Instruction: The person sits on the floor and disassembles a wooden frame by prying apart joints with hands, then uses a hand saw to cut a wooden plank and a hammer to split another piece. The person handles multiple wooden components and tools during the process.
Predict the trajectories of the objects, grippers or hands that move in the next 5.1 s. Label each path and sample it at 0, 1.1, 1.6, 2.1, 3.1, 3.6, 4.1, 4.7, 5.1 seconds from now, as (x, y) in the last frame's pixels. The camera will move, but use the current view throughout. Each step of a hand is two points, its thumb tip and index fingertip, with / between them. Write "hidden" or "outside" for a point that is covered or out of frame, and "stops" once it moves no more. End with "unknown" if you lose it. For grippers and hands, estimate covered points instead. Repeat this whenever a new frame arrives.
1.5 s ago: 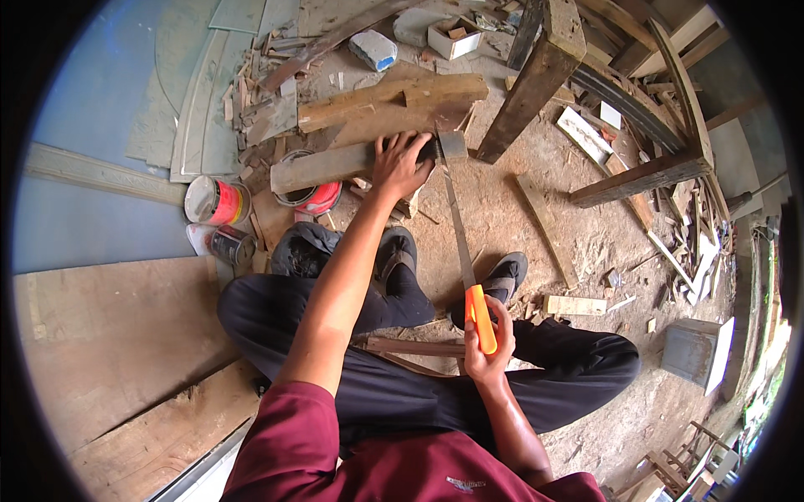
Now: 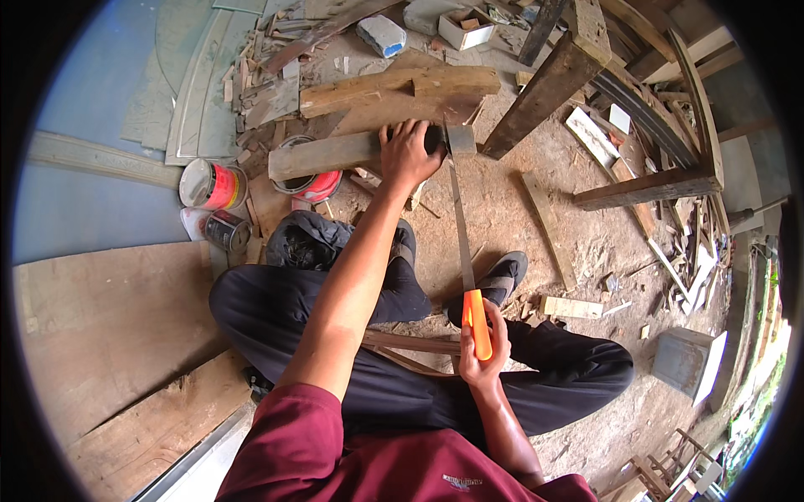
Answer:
hand saw with orange handle: (465, 257) (465, 245) (463, 231) (464, 239) (468, 242) (463, 230) (466, 244) (466, 246) (467, 238)
right hand: (469, 328)/(486, 302) (468, 309)/(484, 281) (470, 297)/(488, 268) (470, 303)/(486, 275) (479, 306)/(493, 277) (476, 296)/(488, 267) (478, 311)/(492, 281) stops

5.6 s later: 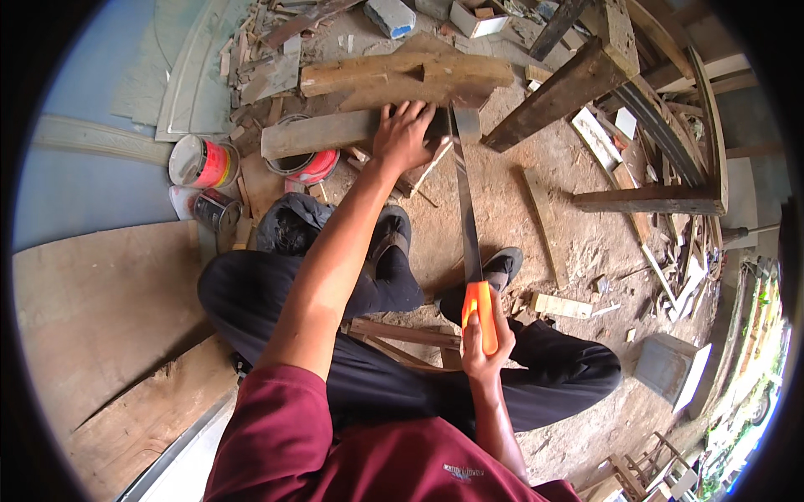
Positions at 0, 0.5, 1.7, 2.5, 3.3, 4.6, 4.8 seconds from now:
hand saw with orange handle: (470, 245) (472, 229) (463, 220) (464, 241) (462, 228) (468, 255) (465, 234)
left hand: (446, 137)/(431, 101) (443, 133)/(431, 99) (445, 114)/(427, 101) (445, 115)/(429, 105) (441, 117)/(426, 105) (429, 115)/(429, 110) (429, 111)/(426, 107)
right hand: (477, 310)/(494, 280) (477, 296)/(490, 270) (467, 288)/(485, 258) (467, 311)/(482, 284) (465, 298)/(480, 268) (471, 317)/(486, 289) (470, 298)/(484, 271)

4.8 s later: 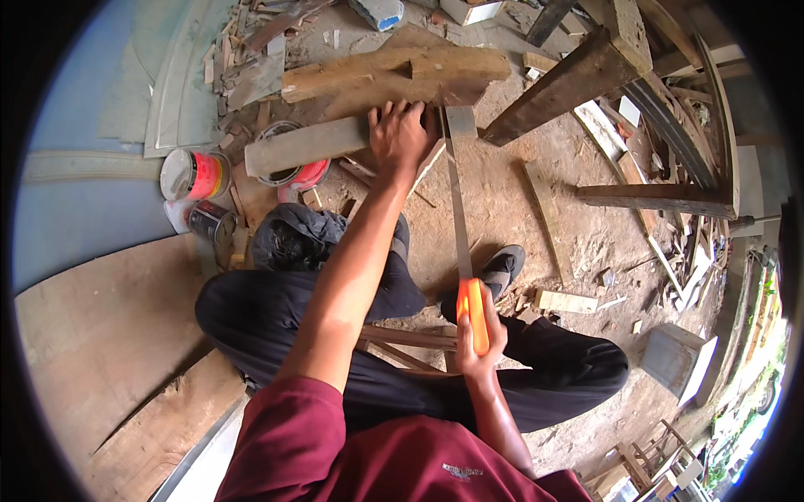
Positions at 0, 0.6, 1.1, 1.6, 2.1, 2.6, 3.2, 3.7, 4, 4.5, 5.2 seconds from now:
hand saw with orange handle: (461, 243) (466, 243) (471, 257) (471, 238) (464, 228) (471, 259) (461, 219) (470, 257) (466, 239) (467, 252) (470, 251)
right hand: (467, 310)/(482, 281) (475, 317)/(492, 286) (480, 328)/(495, 297) (481, 311)/(493, 281) (476, 304)/(490, 274) (476, 329)/(492, 298) (468, 296)/(483, 265) (477, 329)/(489, 298) (470, 315)/(485, 283) (478, 321)/(491, 289) (477, 321)/(490, 289)

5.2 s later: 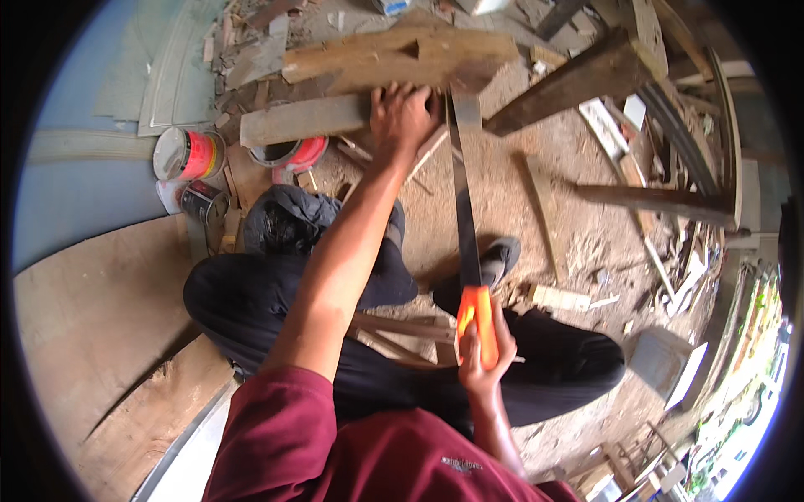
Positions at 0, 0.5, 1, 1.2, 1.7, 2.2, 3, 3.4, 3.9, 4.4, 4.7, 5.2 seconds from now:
hand saw with orange handle: (467, 246) (456, 199) (453, 238) (451, 196) (434, 212) (439, 249) (454, 241) (474, 92) (480, 253) (499, 268) (509, 254) (523, 234)
notched light brown wooden beam: (401, 49) (401, 49) (401, 49) (401, 49) (401, 49) (401, 49) (401, 49) (401, 49) (401, 49) (386, 7) (356, 78) (360, 102)
left hand: (429, 98)/(422, 92) (429, 97)/(418, 92) (431, 99)/(422, 96) (430, 98)/(419, 99) (423, 97)/(411, 96) (425, 96)/(412, 95) (424, 98)/(414, 98) (429, 95)/(422, 99) (386, 63)/(345, 35) (298, 64)/(277, 30) (270, 123)/(253, 86) (266, 138)/(256, 98)
right hand: (472, 318)/(486, 285) (455, 279)/(474, 246) (451, 309)/(472, 276) (448, 281)/(468, 248) (440, 299)/(465, 262) (449, 321)/(472, 287) (456, 312)/(477, 278) (476, 158)/(496, 135) (487, 333)/(506, 309) (498, 342)/(514, 318) (507, 324)/(519, 303) (509, 286)/(525, 269)

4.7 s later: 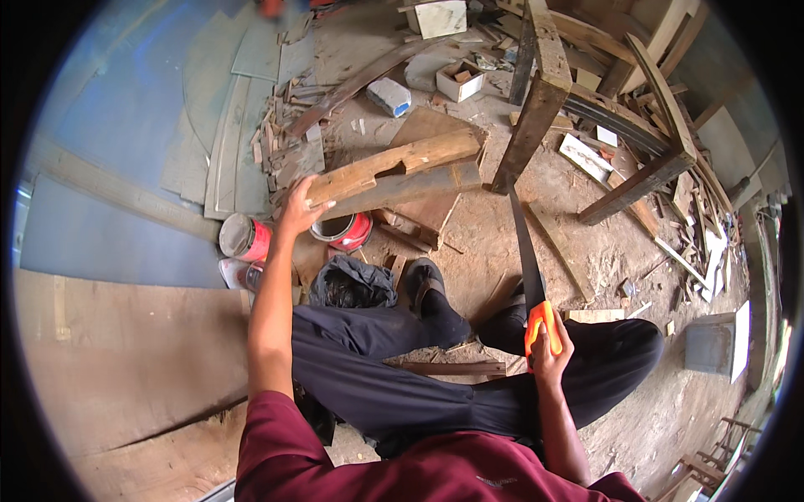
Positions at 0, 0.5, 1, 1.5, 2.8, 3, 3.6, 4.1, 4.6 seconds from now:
hand saw with orange handle: (531, 274) (540, 258) (578, 263) (555, 274) stops
notched light brown wooden beam: (392, 164) (397, 184) (401, 181) (393, 183) (406, 185) (409, 182) (469, 256) (467, 264) (449, 253)
left hand: (333, 202)/(317, 174) (330, 214)/(320, 183) (281, 202)/(300, 208) (302, 200)/(306, 200) (310, 210)/(315, 205) (308, 210)/(310, 202) (404, 290)/(383, 237) (370, 250)/(384, 242) (345, 218)/(373, 213)
right hand: (545, 327)/(551, 311) (540, 303)/(549, 285) (585, 310)/(585, 281) (503, 216)/(514, 203) (493, 175)/(494, 178) (495, 173)/(495, 170) (528, 246)/(509, 245) (567, 266)/(561, 260) (555, 257)/(540, 251)

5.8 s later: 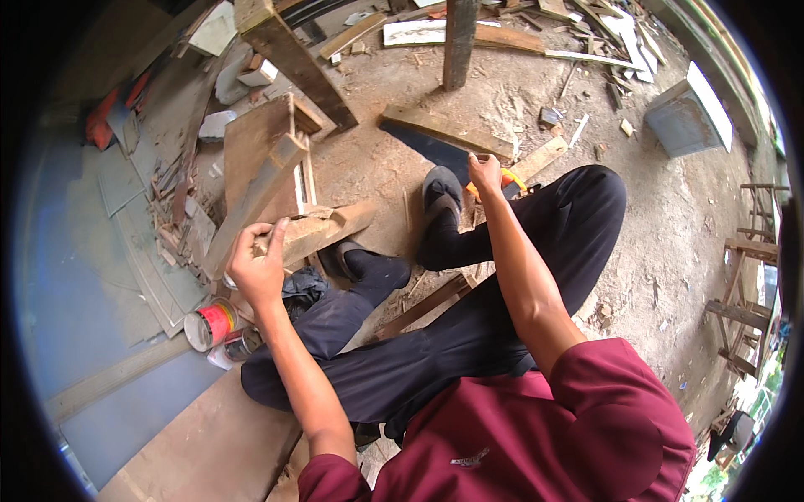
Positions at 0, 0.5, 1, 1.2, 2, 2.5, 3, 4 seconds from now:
flat grey wooden plank: (254, 201) (254, 201) (254, 201) (254, 201) (254, 201) (249, 211) (262, 184) (453, 134)
notched light brown wooden beam: (314, 233) (305, 211) (320, 190) (306, 210) (303, 240) (287, 252) (303, 266) (267, 168)
hammer with wooden handle: hidden (525, 207) (546, 206) (541, 194) (486, 127) (299, 154) (328, 96) (508, 150)
left hand: (278, 222)/(266, 232) (265, 171)/(260, 166) (229, 184)/(244, 167) (231, 189)/(256, 163) (289, 230)/(252, 242) (276, 267)/(260, 248) (304, 268)/(286, 257) (284, 163)/(256, 144)
right hand: (468, 153)/(477, 161) (542, 178)/(549, 182) (531, 206)/(537, 205) (542, 193)/(549, 194) (466, 132)/(471, 130) (294, 183)/(268, 147) (316, 132)/(292, 110) (502, 160)/(517, 140)

